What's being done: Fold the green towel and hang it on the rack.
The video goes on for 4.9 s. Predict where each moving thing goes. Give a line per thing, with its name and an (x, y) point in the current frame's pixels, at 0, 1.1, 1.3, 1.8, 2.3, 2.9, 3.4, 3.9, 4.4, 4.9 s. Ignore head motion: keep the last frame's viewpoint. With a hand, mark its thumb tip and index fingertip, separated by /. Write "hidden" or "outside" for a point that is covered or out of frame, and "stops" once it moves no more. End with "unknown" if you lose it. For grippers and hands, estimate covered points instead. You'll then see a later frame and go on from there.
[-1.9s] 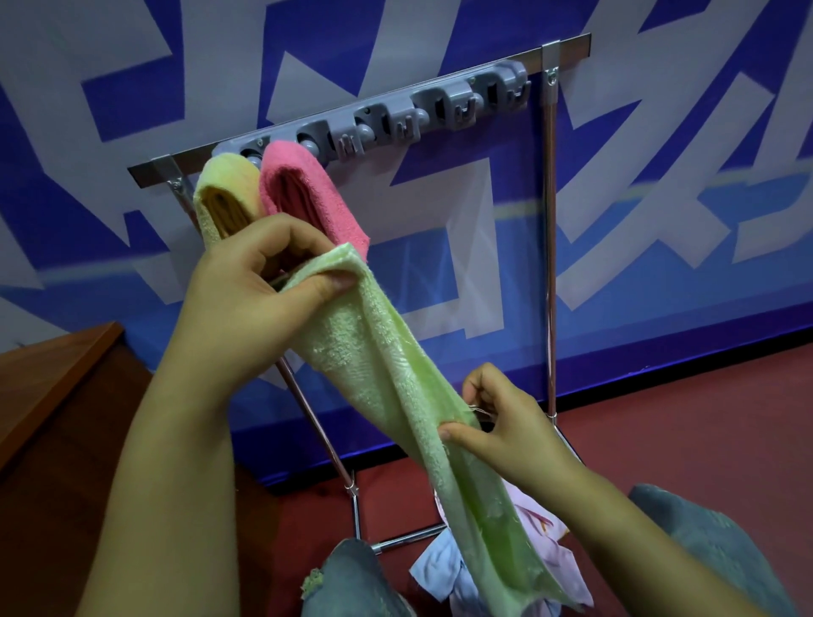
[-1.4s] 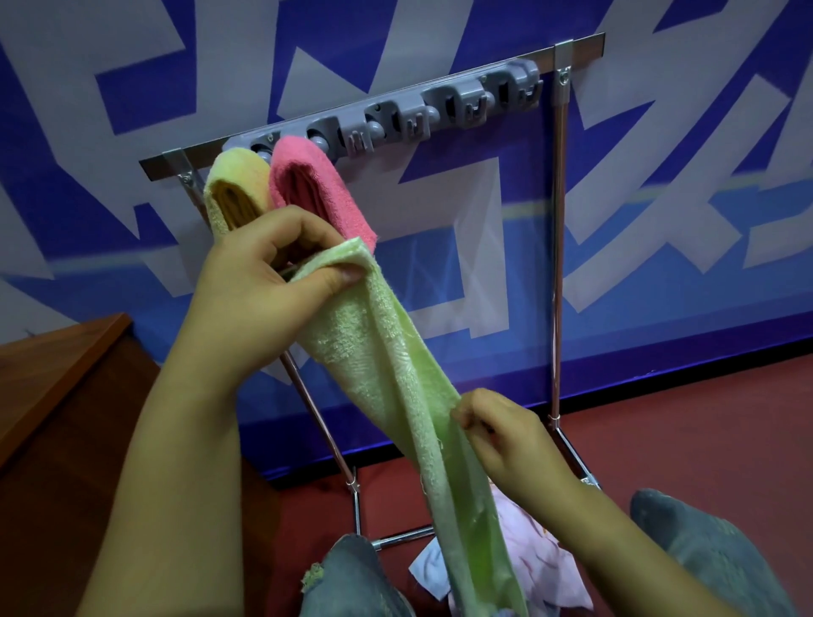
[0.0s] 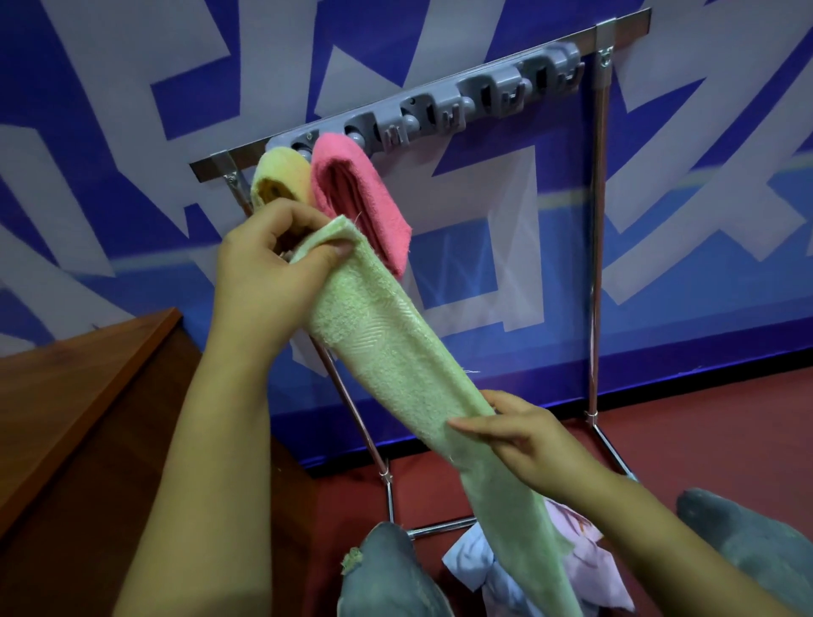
green towel: (432, 401) (489, 461) (482, 444) (441, 448) (448, 410) (449, 441) (490, 419) (479, 443) (484, 400) (472, 428)
left hand: (349, 238)/(343, 222) (419, 390)/(433, 369) (428, 376)/(412, 337) (409, 352)/(400, 311) (410, 379)/(378, 310) (434, 377)/(409, 301) (452, 345)/(431, 287) (434, 340)/(428, 287) (457, 342)/(412, 264) (430, 317)/(423, 266)
right hand: (485, 432)/(445, 415) (486, 392)/(454, 361) (487, 391)/(457, 357) (476, 412)/(456, 370) (463, 349)/(439, 337) (478, 362)/(461, 312) (495, 321)/(520, 310) (479, 364)/(503, 338) (486, 334)/(476, 268) (477, 342)/(472, 259)

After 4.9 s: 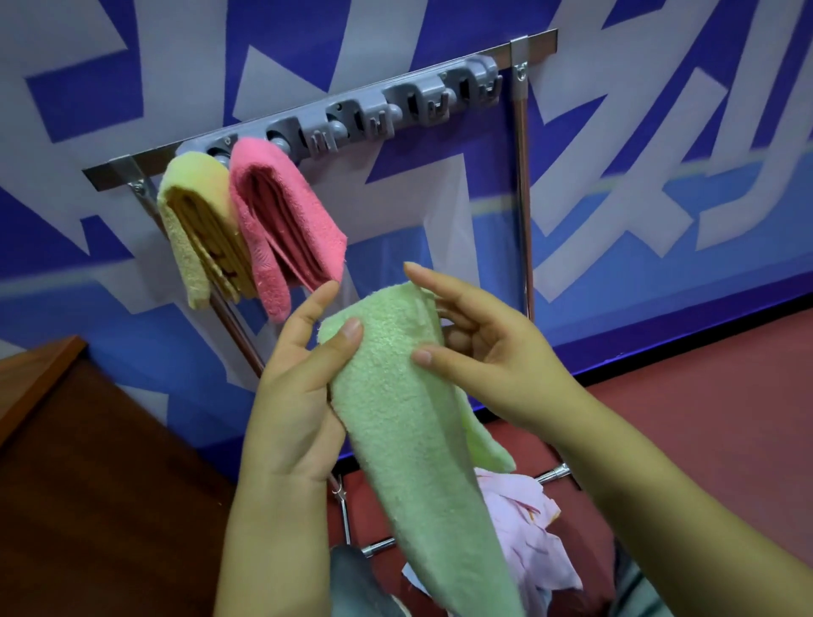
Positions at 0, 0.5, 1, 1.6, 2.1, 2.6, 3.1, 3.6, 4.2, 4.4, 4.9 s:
green towel: (413, 445) (396, 393) (422, 423) (389, 404) (394, 253) (280, 88) (290, 153) (314, 166) (330, 175) (328, 194) (345, 219)
left hand: (363, 331)/(353, 278) (375, 330)/(324, 287) (379, 314)/(342, 282) (368, 270)/(331, 224) (391, 212)/(356, 185) (377, 119)/(307, 115) (291, 123)/(256, 72) (313, 156)/(321, 111) (309, 144)/(334, 138) (311, 160)/(330, 105) (379, 346)/(355, 300)
right hand: (414, 354)/(402, 269) (427, 328)/(417, 252) (450, 304)/(427, 256) (409, 294)/(381, 280) (373, 130)/(350, 132) (260, 3)/(238, 7) outside (412, 67)/(402, 58) (418, 221)/(414, 215) (388, 248)/(383, 240) (391, 294)/(375, 276)

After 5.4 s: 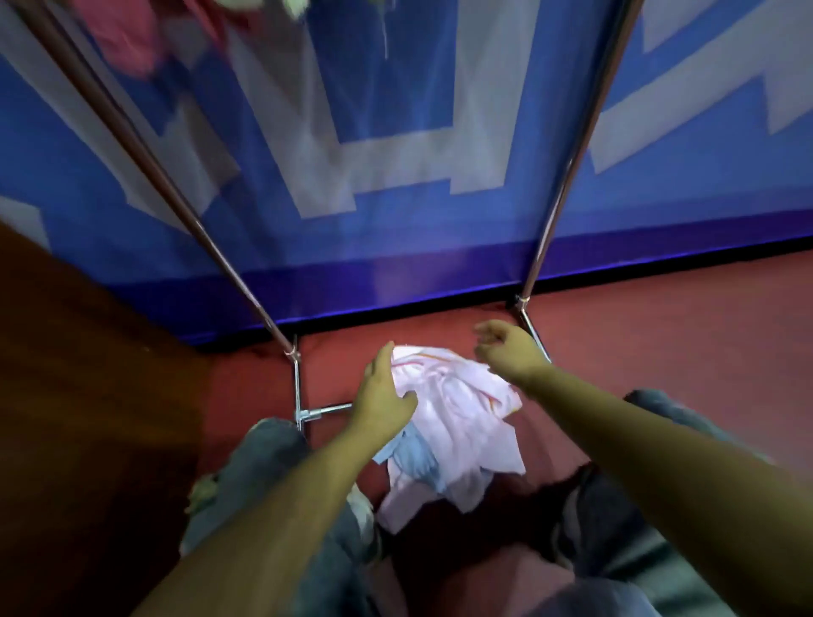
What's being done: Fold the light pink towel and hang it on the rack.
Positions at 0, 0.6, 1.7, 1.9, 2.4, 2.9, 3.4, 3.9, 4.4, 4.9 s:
light pink towel with stripes: (455, 410) (455, 410) (442, 388) (431, 384) (446, 442) (409, 473) (402, 445) (403, 435) (426, 411) (436, 518)
left hand: (410, 394)/(388, 346) (422, 425)/(411, 404) (433, 421)/(424, 400) (438, 423)/(436, 407) (366, 379)/(326, 294) (347, 276)/(371, 76) outside outside (73, 257)/(66, 238) (380, 331)/(364, 322)
right hand: (478, 354)/(472, 338) (465, 441)/(476, 432) (449, 375)/(454, 386) (455, 348)/(465, 363) (480, 284)/(465, 306) (380, 420)/(390, 271) (462, 300)/(504, 326) (693, 223)/(712, 252) (739, 160)/(692, 167) (473, 310)/(474, 326)

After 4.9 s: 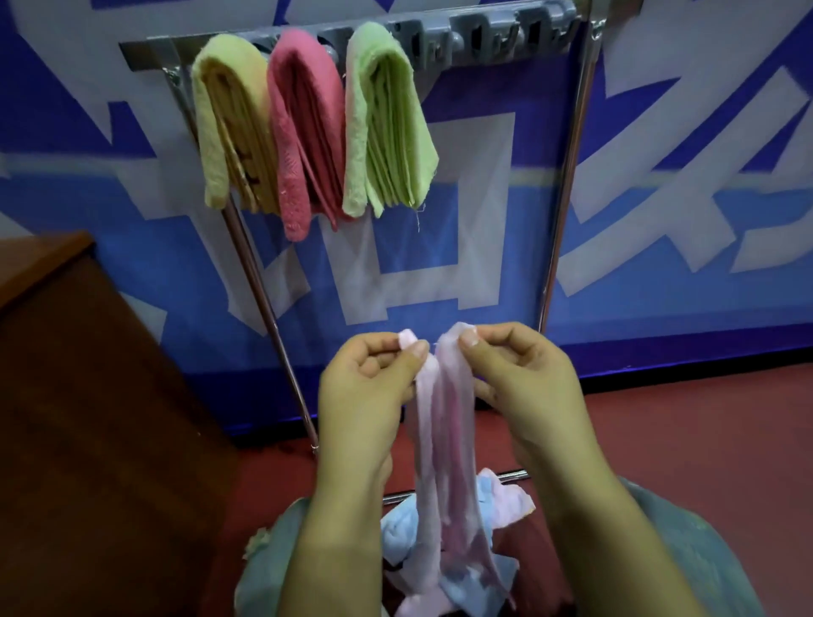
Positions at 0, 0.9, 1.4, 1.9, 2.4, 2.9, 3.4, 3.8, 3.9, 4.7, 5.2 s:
light pink towel with stripes: (447, 471) (464, 484) (459, 480) (458, 470) (452, 409) (457, 373) (465, 443) (449, 459) (448, 459) (459, 461) (452, 457)
left hand: (421, 344)/(414, 341) (451, 378)/(466, 344) (446, 387)/(462, 355) (438, 443)/(420, 423) (345, 324)/(345, 312) (337, 327)/(319, 307) (393, 322)/(380, 324) (442, 327)/(436, 325) (442, 327)/(439, 325) (408, 326)/(396, 302) (417, 345)/(395, 345)
right hand: (459, 333)/(460, 340) (455, 352)/(452, 345) (458, 348)/(454, 350) (492, 319)/(484, 334) (530, 255)/(523, 265) (591, 261)/(573, 254) (505, 289)/(500, 298) (452, 322)/(449, 321) (450, 327)/(445, 326) (461, 332)/(455, 327) (477, 331)/(464, 327)

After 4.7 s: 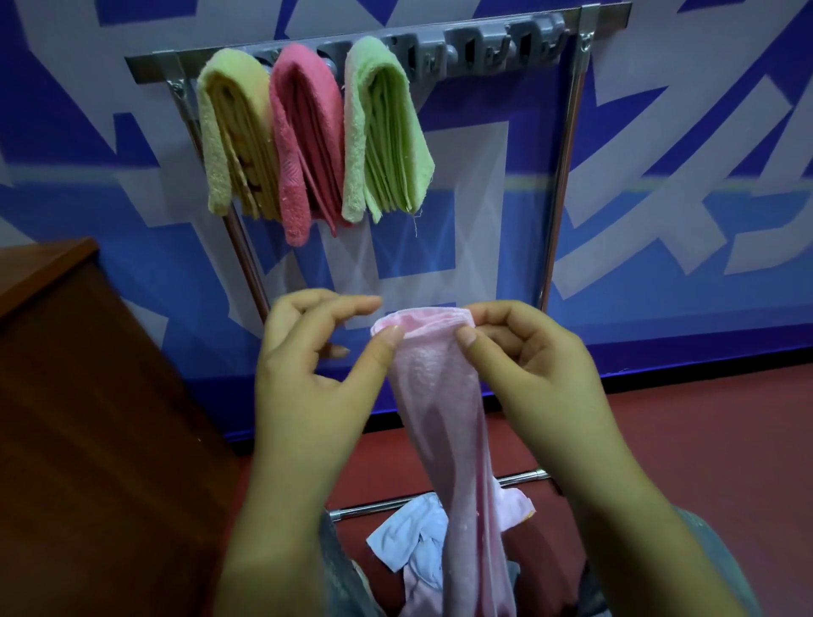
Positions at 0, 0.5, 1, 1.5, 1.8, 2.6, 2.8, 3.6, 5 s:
light pink towel with stripes: (455, 452) (448, 448) (438, 419) (447, 442) (452, 430) (443, 388) (441, 385) (423, 390) (441, 436)
left hand: (405, 323)/(393, 300) (414, 341)/(393, 343) (410, 303)/(384, 244) (448, 320)/(430, 305) (446, 297)/(435, 289) (420, 251)/(416, 243) (414, 233)/(416, 224) (363, 225)/(362, 213) (390, 353)/(408, 348)
right hand: (456, 329)/(450, 325) (470, 328)/(458, 324) (477, 298)/(468, 287) (456, 303)/(440, 296) (462, 415)/(450, 391) (489, 423)/(468, 425) (464, 432)/(450, 430) (468, 425)/(485, 425) (444, 368)/(431, 325)

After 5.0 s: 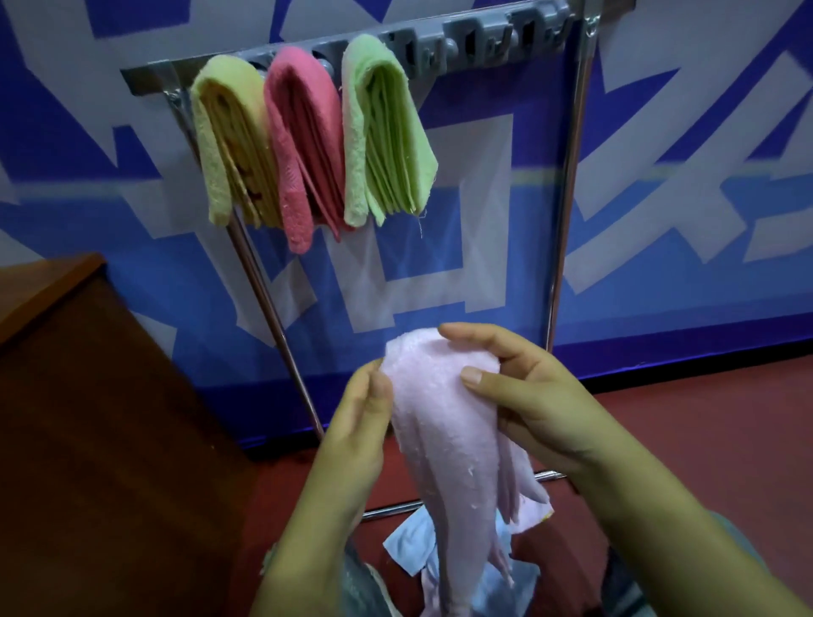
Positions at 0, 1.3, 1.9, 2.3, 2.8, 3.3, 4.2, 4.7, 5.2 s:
light pink towel with stripes: (455, 452) (443, 408) (440, 442) (457, 413) (461, 369) (499, 322) (497, 109) outside (454, 125)
left hand: (398, 367)/(417, 358) (418, 344)/(363, 259) (414, 317)/(385, 240) (418, 292)/(395, 251) (444, 196)/(429, 150) (487, 130)/(479, 77) (483, 50)/(456, 52) (473, 24)/(389, 19) (431, 65)/(430, 25)
right hand: (456, 379)/(440, 335) (474, 329)/(461, 250) (459, 340)/(449, 264) (464, 313)/(451, 267) (496, 284)/(468, 228) (525, 190)/(514, 161) outside outside outside

